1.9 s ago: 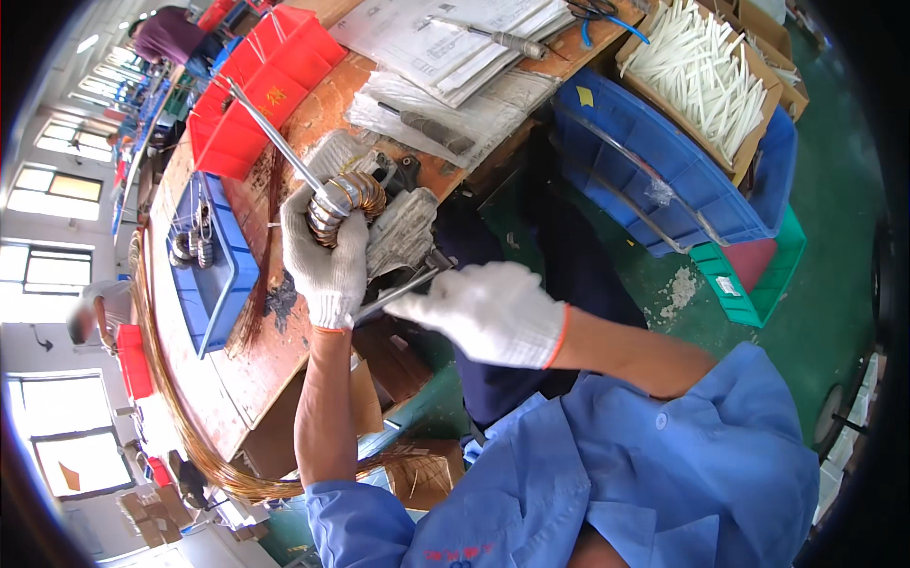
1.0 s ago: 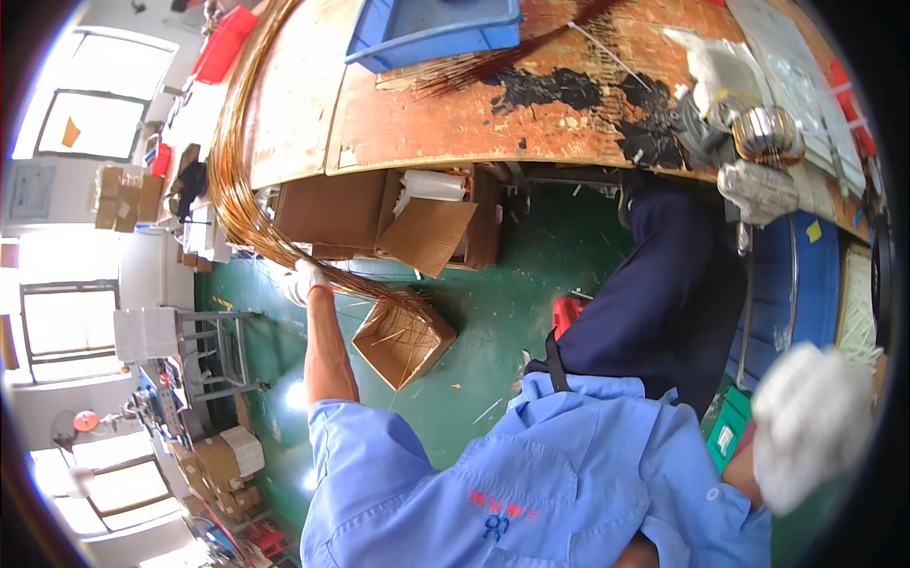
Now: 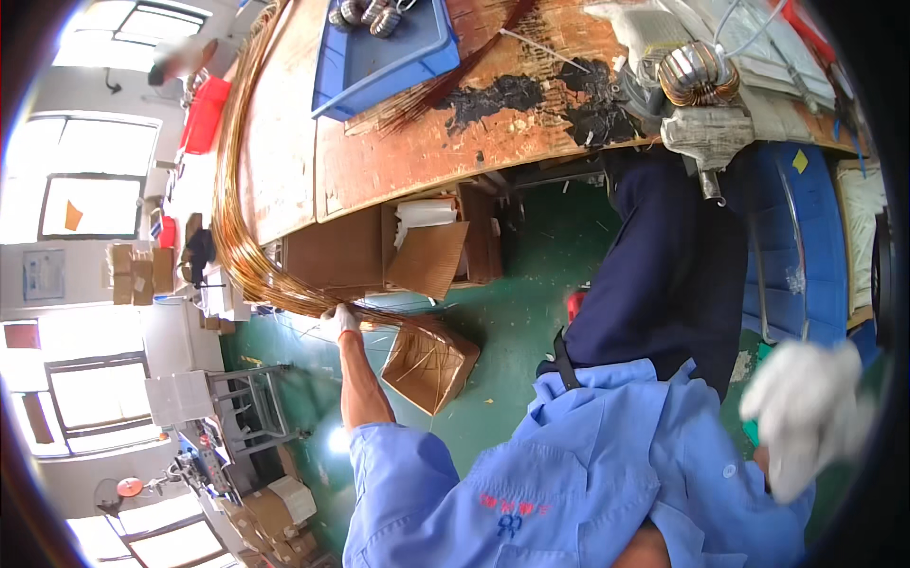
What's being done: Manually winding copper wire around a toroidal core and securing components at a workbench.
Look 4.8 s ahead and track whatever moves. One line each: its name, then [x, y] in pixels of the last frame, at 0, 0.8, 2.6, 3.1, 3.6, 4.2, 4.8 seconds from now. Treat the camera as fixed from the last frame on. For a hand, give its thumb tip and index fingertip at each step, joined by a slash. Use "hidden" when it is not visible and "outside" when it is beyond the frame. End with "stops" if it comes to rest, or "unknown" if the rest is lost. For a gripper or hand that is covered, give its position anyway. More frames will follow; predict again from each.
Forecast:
long strand of copper wire: [341, 317] [806, 208] [780, 235] [685, 182] [791, 300] [799, 328] [838, 267]
right hand: [801, 451]/[783, 461] [745, 252]/[708, 249] [856, 377]/[858, 355] [838, 400]/[842, 385] [843, 307]/[848, 292] [798, 327]/[770, 326] [768, 339]/[743, 332]

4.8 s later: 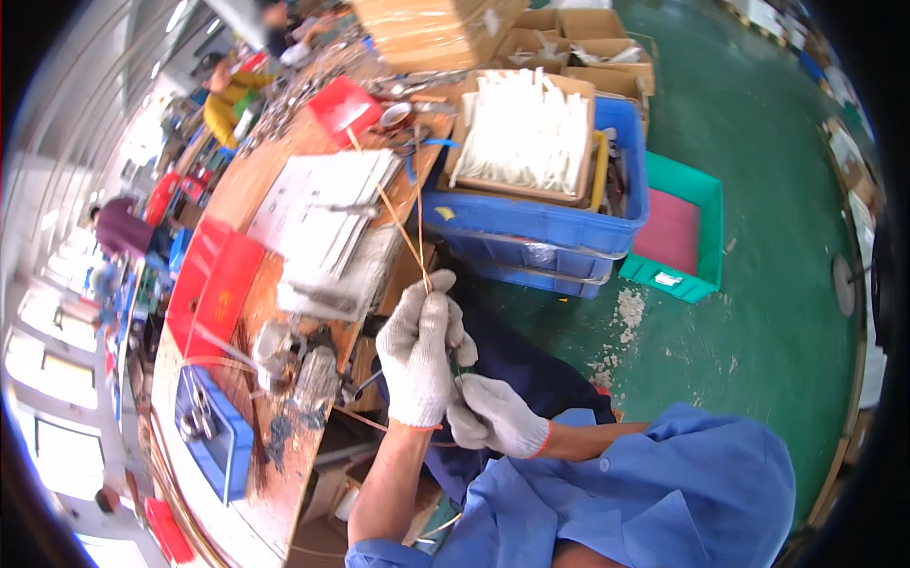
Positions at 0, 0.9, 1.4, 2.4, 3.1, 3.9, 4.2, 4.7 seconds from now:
toroidal coil with two white leads: [279, 369] [279, 369] [286, 354] hidden [294, 363] stops
long strand of copper wire: [428, 288] [403, 285] [406, 343] [323, 453] [283, 365] [263, 405] [254, 421] [288, 407]
left hand: [439, 294]/[453, 278] [303, 398]/[270, 396] [306, 358]/[288, 339] [309, 359]/[308, 351] [298, 372]/[300, 362] [317, 369]/[300, 362] stops
right hand: [465, 379]/[443, 404] [761, 331]/[762, 325] [558, 324]/[558, 315] [218, 409]/[201, 385] [198, 269]/[202, 257] [143, 375]/[146, 361] [164, 410]/[164, 388] [144, 377]/[146, 359]

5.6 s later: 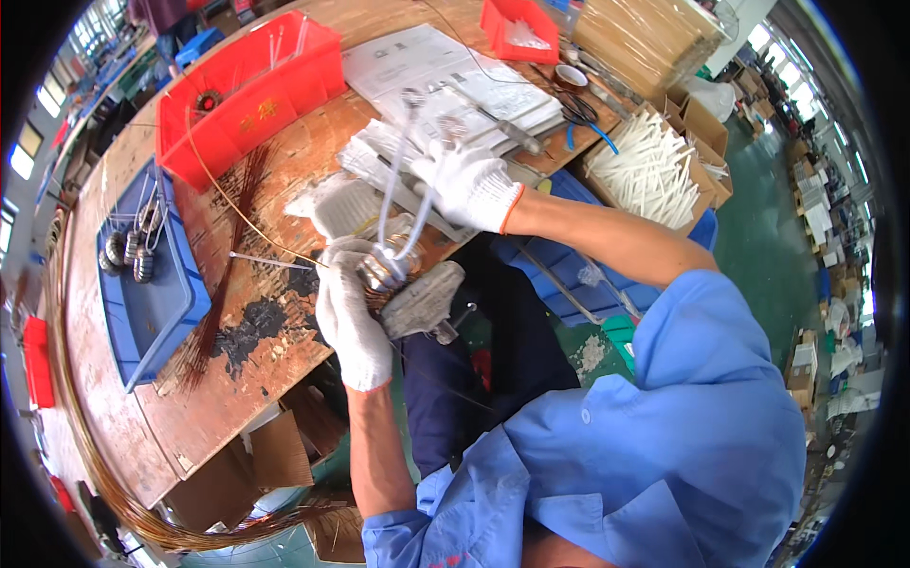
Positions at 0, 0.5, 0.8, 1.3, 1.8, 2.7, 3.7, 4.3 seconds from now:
toroidal coil with two white leads: [382, 273] [371, 254] [368, 244] [385, 247] [379, 252] [387, 257] stops
long strand of copper wire: [270, 239] [268, 229] [263, 222] [265, 233] [266, 274] [261, 235] [273, 209] [303, 209]
tape-wrapped hook tool: [493, 119] [521, 160] [497, 340] [453, 323] [451, 317] [434, 311] [409, 289] [414, 273]
left hand: [332, 261]/[366, 250] [304, 245]/[340, 231] [305, 237]/[335, 223] [353, 255]/[276, 220] [319, 280]/[291, 249] [317, 258]/[299, 226] [295, 285]/[302, 204] [417, 287]/[330, 192]
right hand: [429, 173]/[422, 152] [540, 191]/[529, 191] [529, 375]/[514, 369] [491, 362]/[474, 354] [485, 357]/[471, 352] [467, 356]/[453, 347] [451, 334]/[438, 335] [479, 300]/[470, 322]

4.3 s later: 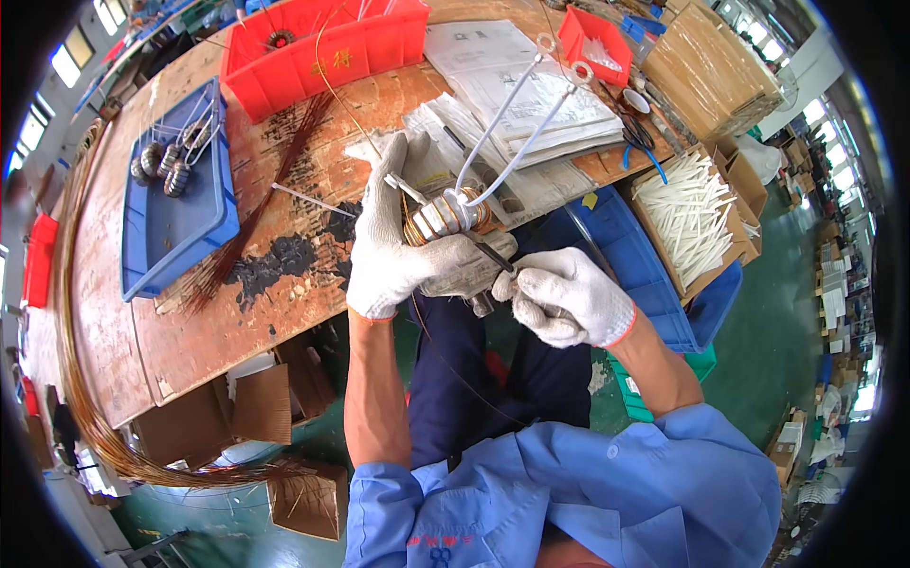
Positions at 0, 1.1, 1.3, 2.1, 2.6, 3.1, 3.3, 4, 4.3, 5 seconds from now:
toroidal coil with two white leads: [446, 219] [434, 195] [437, 195] [446, 208] [459, 224] stops
long strand of copper wire: [374, 148] [497, 330] [538, 310] [518, 291] [238, 467] [375, 167] [495, 370] [383, 173] [370, 156] [405, 175]
tape-wrapped hook tool: [471, 236] [616, 362] [584, 308] [643, 458] [503, 328] [503, 321] [560, 437] [466, 268] [506, 344] [492, 329]
left hand: [472, 248]/[400, 143] [441, 209]/[424, 164] [443, 205]/[433, 168] [515, 242]/[418, 184] [246, 104]/[339, 87] [237, 87]/[299, 76] [155, 133]/[197, 146] [301, 74]/[371, 75] [222, 67]/[270, 77] [280, 51]/[360, 56]
right hand: [526, 280]/[510, 301] [594, 419]/[583, 405] [557, 368]/[534, 366] [640, 492]/[639, 498] [515, 381]/[508, 380] [522, 384]/[530, 371] [577, 485]/[581, 476] [485, 331]/[481, 357] [523, 405]/[527, 395] [496, 402]/[497, 412]

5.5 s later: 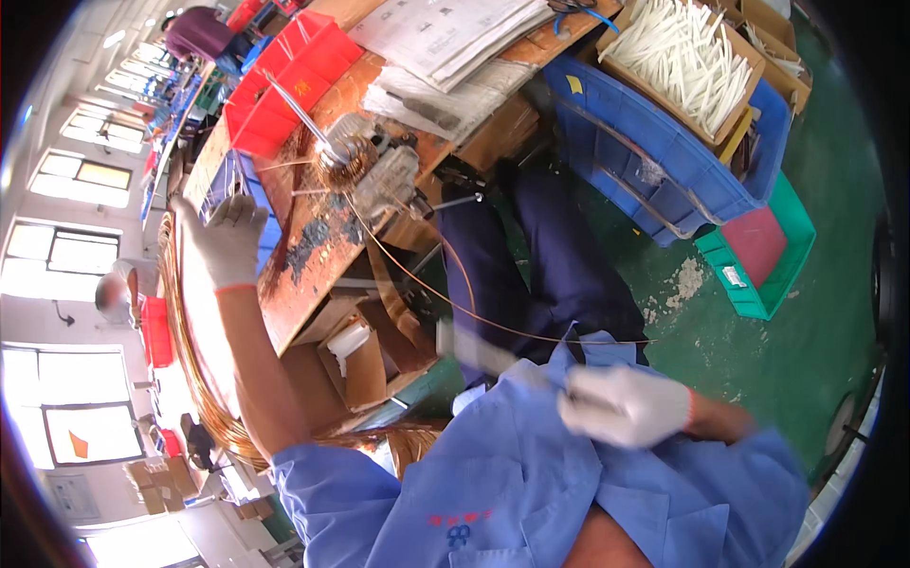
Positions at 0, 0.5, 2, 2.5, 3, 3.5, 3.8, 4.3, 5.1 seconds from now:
long strand of copper wire: [441, 305] [377, 250] [425, 316] [487, 66] [322, 156] [399, 236] [489, 210] [379, 264] [543, 95]
tape-wrapped hook tool: [523, 372] [403, 222] [550, 403] [673, 203] [436, 236] [488, 301] [572, 306] [391, 223] [448, 244]
left hand: [207, 191]/[238, 189] [242, 110]/[292, 91] [260, 109]/[265, 103] [341, 121]/[383, 157] [288, 83]/[305, 96] [311, 50]/[319, 50] [389, 117]/[390, 140] [315, 82]/[320, 100] [362, 33]/[360, 68]
right hand: [568, 430]/[567, 419] [417, 257]/[428, 274] [592, 448]/[584, 450] [678, 266]/[656, 278] [470, 264]/[469, 286] [531, 354]/[525, 370] [601, 343]/[594, 362] [410, 245]/[407, 275] [484, 274]/[484, 308]

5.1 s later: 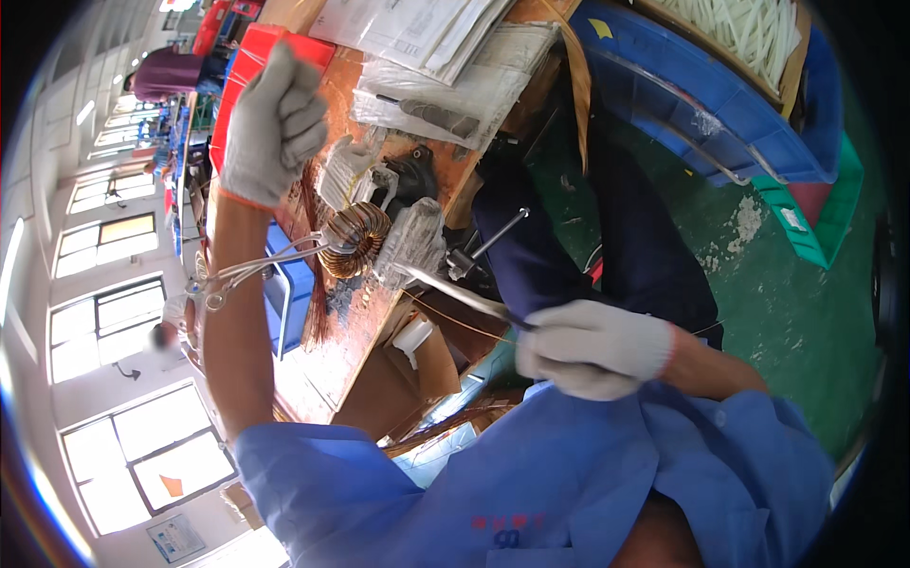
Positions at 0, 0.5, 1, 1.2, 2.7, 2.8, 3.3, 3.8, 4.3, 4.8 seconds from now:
long strand of copper wire: [576, 71] [460, 297] [313, 208] [435, 312] [476, 288] [485, 280] [428, 223] [425, 185] [467, 163] [465, 174]
tape-wrapped hook tool: [492, 308] [591, 382] [395, 271] [424, 294] [577, 239] [524, 138] [486, 82] [439, 23] stops
metal vise handle: [498, 236] [498, 236] [498, 236] [498, 236] [498, 236] [498, 236] [498, 236] [496, 239] [418, 289] hidden
left hand: [294, 57]/[312, 102] [329, 143]/[359, 89] [277, 118]/[298, 134] [253, 175]/[275, 186] [380, 245]/[349, 203] [378, 239]/[354, 198] [389, 241]/[355, 210] [373, 233]/[351, 212] [379, 231]/[348, 202] [378, 247]/[337, 217]
right hand: [540, 342]/[544, 375] [636, 419]/[630, 441] [417, 299]/[412, 345] [463, 342]/[468, 385] [656, 282]/[646, 281] [606, 193]/[597, 191] [461, 220]/[475, 215] [521, 213]/[512, 200] [418, 422]/[401, 402] [391, 343]/[375, 299]

